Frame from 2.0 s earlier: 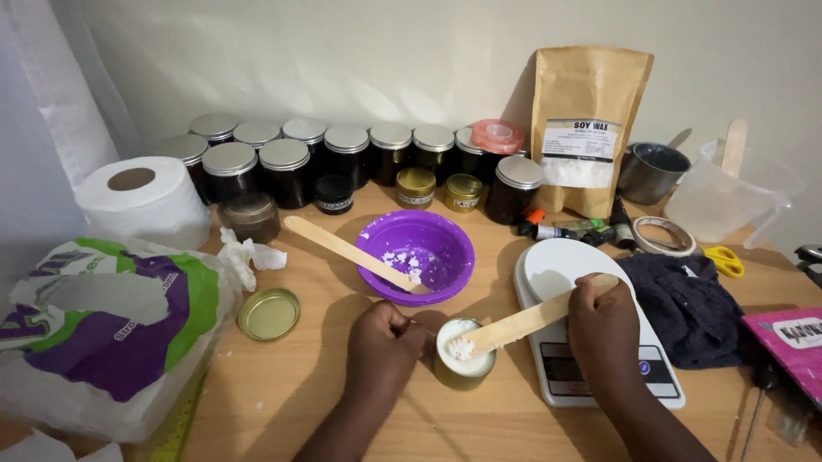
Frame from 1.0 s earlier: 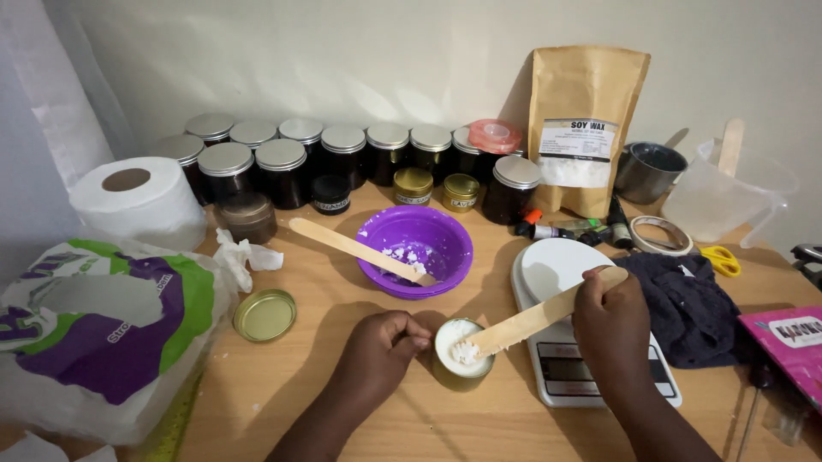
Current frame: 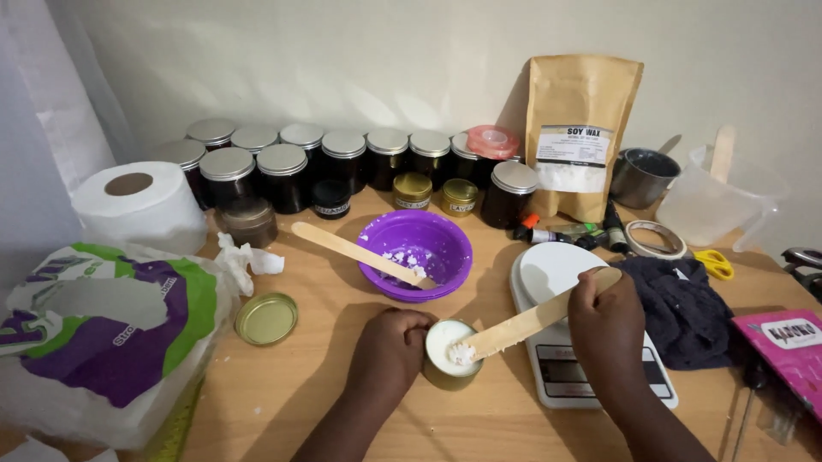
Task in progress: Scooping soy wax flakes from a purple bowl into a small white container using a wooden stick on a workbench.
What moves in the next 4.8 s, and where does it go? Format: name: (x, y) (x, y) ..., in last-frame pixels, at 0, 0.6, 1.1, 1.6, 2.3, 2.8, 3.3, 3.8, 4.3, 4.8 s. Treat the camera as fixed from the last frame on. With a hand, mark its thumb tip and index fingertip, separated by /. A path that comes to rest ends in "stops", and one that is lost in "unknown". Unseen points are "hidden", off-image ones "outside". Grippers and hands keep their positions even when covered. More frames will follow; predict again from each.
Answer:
small white sticker label: (413, 324) (399, 319) (379, 331) hidden hidden hidden (349, 292) (327, 296) hidden hidden
left hand: (411, 332)/(438, 326) (391, 324)/(413, 321) (367, 339)/(384, 326) (340, 331)/(345, 320) (318, 318)/(321, 304) (332, 330)/(333, 314) (353, 279)/(341, 286) (330, 297)/(336, 277) (321, 321)/(330, 308) (331, 330)/(327, 312)

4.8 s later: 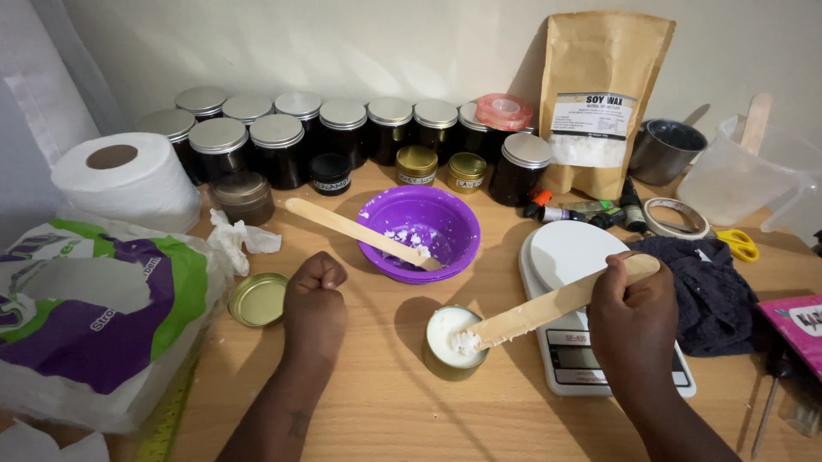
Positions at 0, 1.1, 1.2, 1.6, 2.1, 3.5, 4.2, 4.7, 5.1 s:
wooden stick with wax on its tip: (556, 304) (555, 303) (556, 304) (555, 303) (555, 304) (489, 230) stops
small white sticker label: hidden (330, 283) (334, 284) (350, 291) (349, 286) (389, 302) (410, 293) (384, 301) (401, 300)
left hand: (329, 311)/(324, 293) (335, 296)/(322, 289) (333, 302)/(324, 282) (351, 301)/(339, 263) (351, 292)/(352, 265) (391, 292)/(375, 301) (397, 299)/(403, 288) (410, 308)/(406, 302) (414, 309)/(419, 299)
right hand: (615, 262)/(613, 268) (616, 262)/(612, 266) (617, 262)/(612, 266) (617, 262)/(607, 277) (616, 261)/(611, 272) (447, 299)/(427, 268) (438, 281)/(428, 283) (417, 297)/(387, 288) (430, 301)/(407, 305)

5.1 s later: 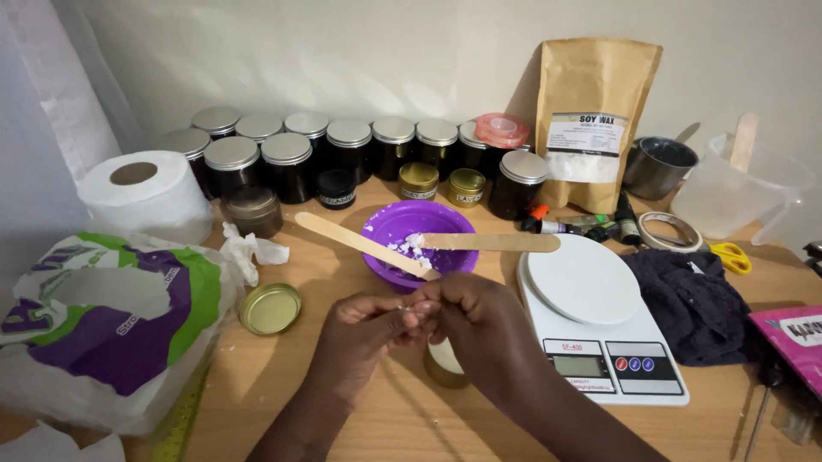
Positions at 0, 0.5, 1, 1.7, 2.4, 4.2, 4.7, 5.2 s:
small gold tin of white wax: (446, 361) (446, 361) (446, 361) (446, 361) (446, 361) (461, 345) stops
left hand: (416, 317)/(421, 308) (404, 318)/(416, 315) (341, 257)/(350, 258) (231, 198)/(222, 190) (413, 280)/(408, 257) (481, 397)/(473, 308) (481, 397)/(474, 312) (479, 391)/(469, 305)
right hand: (431, 309)/(410, 312) (430, 303)/(414, 313) (447, 290)/(436, 261) (500, 316)/(486, 296) (477, 414)/(464, 431) unknown

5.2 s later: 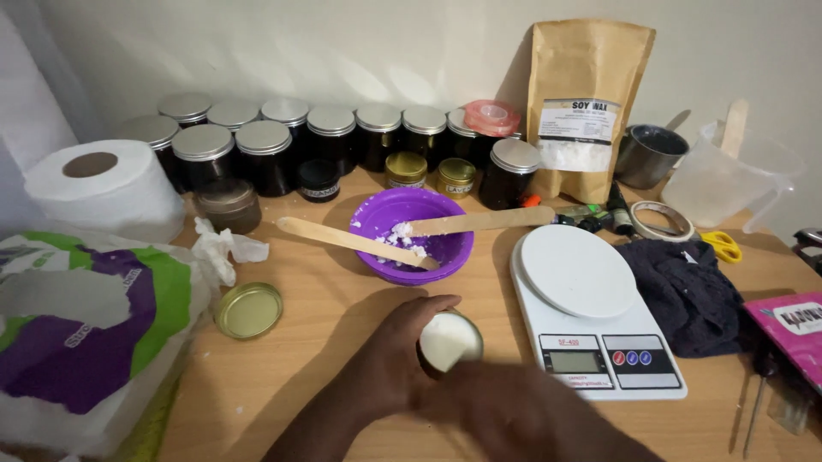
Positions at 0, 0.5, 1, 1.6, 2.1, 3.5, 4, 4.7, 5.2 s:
wooden stick with wax on its tip: (474, 222) (474, 222) (471, 213) (528, 280) (598, 296) (556, 297) (571, 298) (531, 313) (568, 302)
left hand: (469, 390)/(457, 299) (472, 401)/(457, 305) (473, 400)/(458, 304) (472, 397)/(446, 300) (468, 385)/(453, 312) stops

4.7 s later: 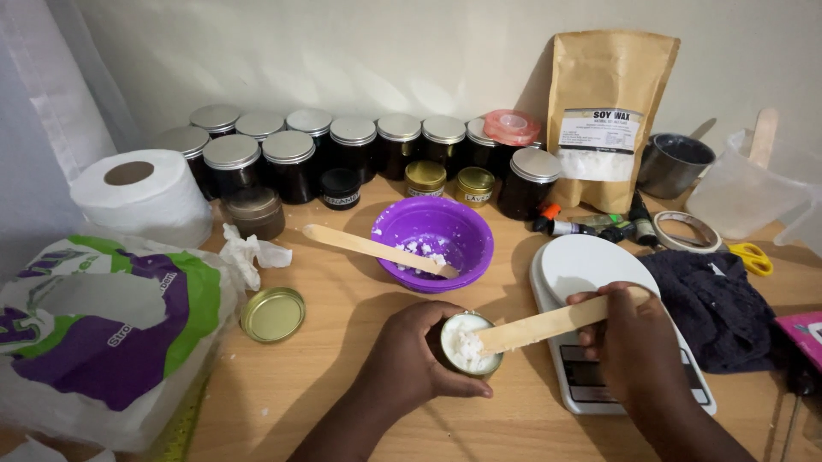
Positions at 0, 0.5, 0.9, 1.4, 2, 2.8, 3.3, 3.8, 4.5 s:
wooden stick with wax on its tip: (555, 322) (595, 312) (591, 308) (539, 314) (590, 306) (587, 305) stops
left hand: (492, 400)/(478, 325) (491, 398)/(471, 324) (492, 400)/(476, 322) (490, 402)/(480, 314) (481, 404)/(467, 290) (418, 307)/(412, 329) (446, 255)/(453, 220) (452, 279)/(448, 254) (459, 268)/(443, 206)
right hand: (612, 287)/(600, 297) (663, 269)/(645, 283) (669, 268)/(656, 278) (600, 284)/(584, 296) (669, 266)/(654, 278) (664, 267)/(650, 277) stops

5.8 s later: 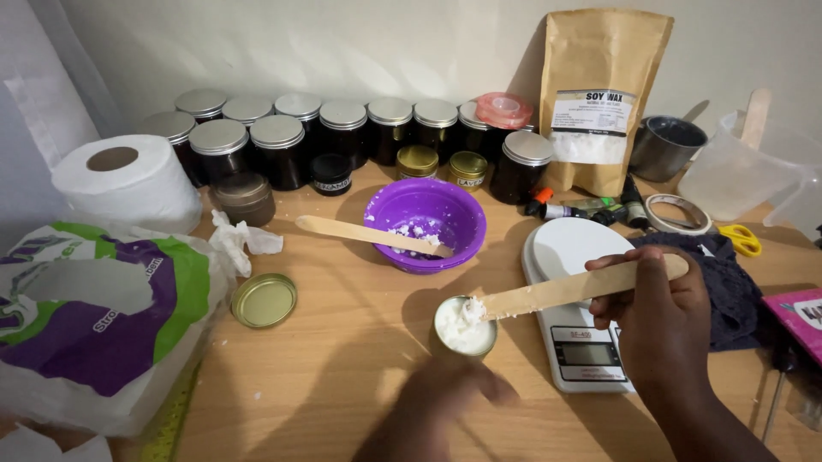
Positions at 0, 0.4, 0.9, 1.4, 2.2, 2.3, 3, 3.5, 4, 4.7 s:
wooden stick with wax on its tip: (575, 287) (574, 290) (571, 285) (582, 289) (582, 294) (585, 291) (587, 289) (588, 285) (584, 285) (586, 264)
left hand: (511, 451)/(510, 401) (431, 335)/(419, 330) (508, 414)/(476, 293) (515, 436)/(491, 313) (516, 436)/(489, 313) (516, 435)/(488, 313) (510, 421)/(483, 310) (446, 412)/(401, 412) (419, 455)/(386, 420) (403, 300)/(373, 334)
right hand: (650, 249)/(628, 263) (649, 249)/(628, 263) (636, 263)/(636, 266) (660, 248)/(643, 268) (663, 249)/(648, 270) (668, 249)/(649, 269) (667, 246)/(653, 263) (667, 247)/(653, 266) (662, 248)/(648, 265) (651, 254)/(645, 257)

